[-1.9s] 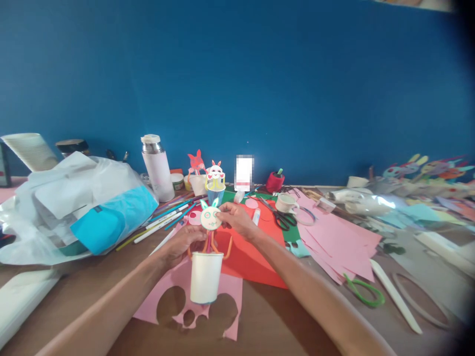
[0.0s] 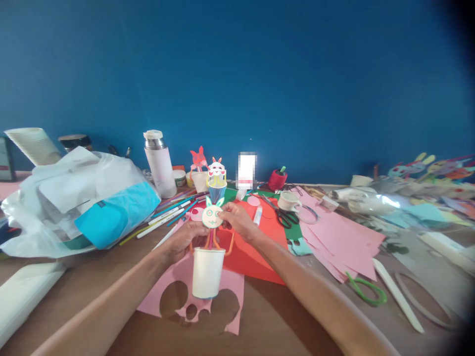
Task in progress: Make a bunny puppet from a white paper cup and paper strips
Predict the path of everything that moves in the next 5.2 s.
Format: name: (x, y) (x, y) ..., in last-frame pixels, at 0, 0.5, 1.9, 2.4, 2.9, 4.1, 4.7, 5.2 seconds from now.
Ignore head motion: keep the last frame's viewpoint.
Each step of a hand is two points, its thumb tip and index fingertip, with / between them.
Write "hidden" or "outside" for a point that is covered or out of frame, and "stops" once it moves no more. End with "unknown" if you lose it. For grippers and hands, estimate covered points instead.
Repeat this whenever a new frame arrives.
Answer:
right hand: (218, 214)/(223, 214) (218, 214)/(222, 215) (214, 226)/(211, 225) (212, 227)/(208, 224) (214, 227)/(210, 226) (213, 225)/(210, 224) stops

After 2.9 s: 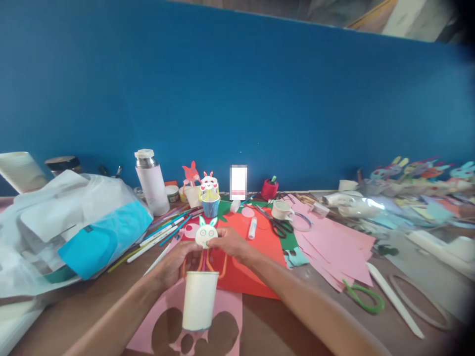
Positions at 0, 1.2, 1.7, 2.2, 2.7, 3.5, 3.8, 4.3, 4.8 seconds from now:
white paper cup bunny puppet: (201, 283) (201, 283) (201, 281) (200, 276) (200, 279) (201, 277) (199, 279) (203, 270) (200, 270)
right hand: (208, 244)/(204, 243) (208, 243)/(204, 241) (207, 242)/(204, 240) (206, 241)/(204, 237) (208, 241)/(207, 241) (209, 241)/(206, 241) (208, 242)/(206, 243) (212, 234)/(209, 235) (209, 237)/(204, 235)

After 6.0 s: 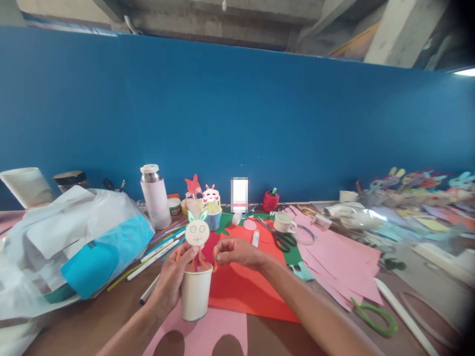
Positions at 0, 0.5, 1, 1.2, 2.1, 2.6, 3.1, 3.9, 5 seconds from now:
white paper cup bunny puppet: (197, 280) (196, 277) (197, 279) (197, 279) (199, 286) (199, 287) (197, 281) (203, 283) (215, 270)
right hand: (218, 259)/(217, 257) (210, 257)/(210, 256) (211, 257)/(213, 256) (212, 257)/(213, 258) (208, 262)/(216, 269) (209, 264)/(213, 272) (210, 245)/(209, 249) (214, 247)/(209, 244) (222, 236)/(223, 239)

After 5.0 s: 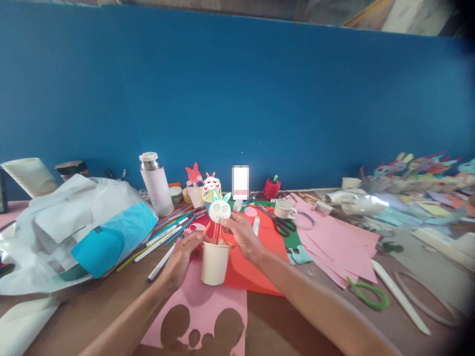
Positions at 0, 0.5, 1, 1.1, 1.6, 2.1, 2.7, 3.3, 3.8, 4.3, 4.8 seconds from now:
white paper cup bunny puppet: (216, 252) (213, 253) (207, 243) (207, 243) (219, 243) (216, 247) stops
right hand: (222, 221)/(223, 224) (224, 215)/(225, 225) (227, 229)/(221, 224) (226, 237)/(222, 226) (223, 255)/(226, 235) (222, 258)/(225, 240) (231, 244)/(233, 257) (231, 248)/(233, 256) (233, 248)/(236, 258) (232, 246)/(233, 255) (231, 244)/(233, 253)

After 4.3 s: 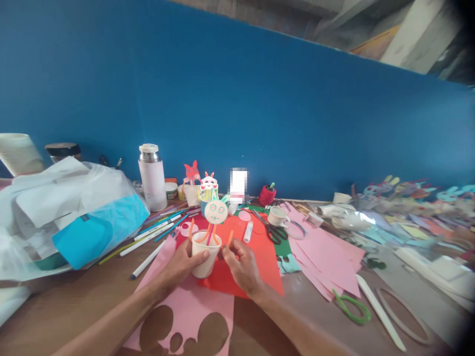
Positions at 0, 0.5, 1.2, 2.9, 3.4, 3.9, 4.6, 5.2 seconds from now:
white paper cup bunny puppet: (206, 250) (207, 249) (206, 250) (215, 240) (215, 243) (207, 245) (207, 246) (209, 251)
left hand: (211, 251)/(212, 238) (212, 250)/(212, 233) (214, 254)/(209, 231) (193, 236)/(198, 228) (195, 237)/(200, 229) (206, 246)/(207, 233) (205, 244)/(210, 235) (206, 248)/(211, 240)
right hand: (225, 248)/(224, 257) (225, 245)/(225, 255) (226, 245)/(223, 252) (218, 255)/(219, 239) (219, 257)/(218, 239) (226, 248)/(220, 243) (228, 246)/(225, 242) (231, 246)/(227, 250)

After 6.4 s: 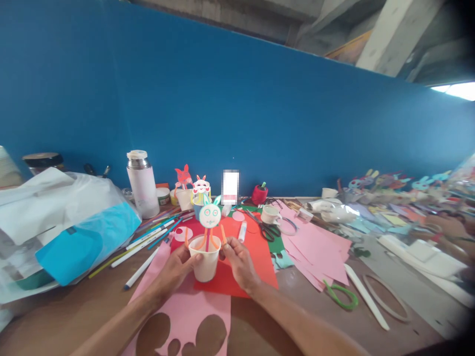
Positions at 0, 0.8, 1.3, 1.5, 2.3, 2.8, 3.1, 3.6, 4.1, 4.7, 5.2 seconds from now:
white paper cup bunny puppet: (205, 254) (204, 252) (203, 252) (203, 251) (212, 245) (213, 243) (213, 243) (206, 251) (197, 243) stops
white glue stick: (243, 231) (243, 231) (243, 231) (243, 231) (243, 231) (243, 231) (243, 231) (243, 231) (243, 231) (242, 230) (231, 229)
left hand: (204, 255)/(208, 239) (201, 253)/(205, 235) (200, 253)/(203, 234) (201, 253)/(200, 231) unknown
right hand: (224, 244)/(223, 253) (222, 246)/(223, 248) (222, 246)/(223, 247) (221, 248)/(220, 245) (214, 255)/(215, 243) (218, 251)/(218, 239) (217, 253)/(221, 240) (210, 264)/(214, 244) (217, 255)/(214, 244) (237, 234)/(245, 228) (237, 233)/(236, 227)

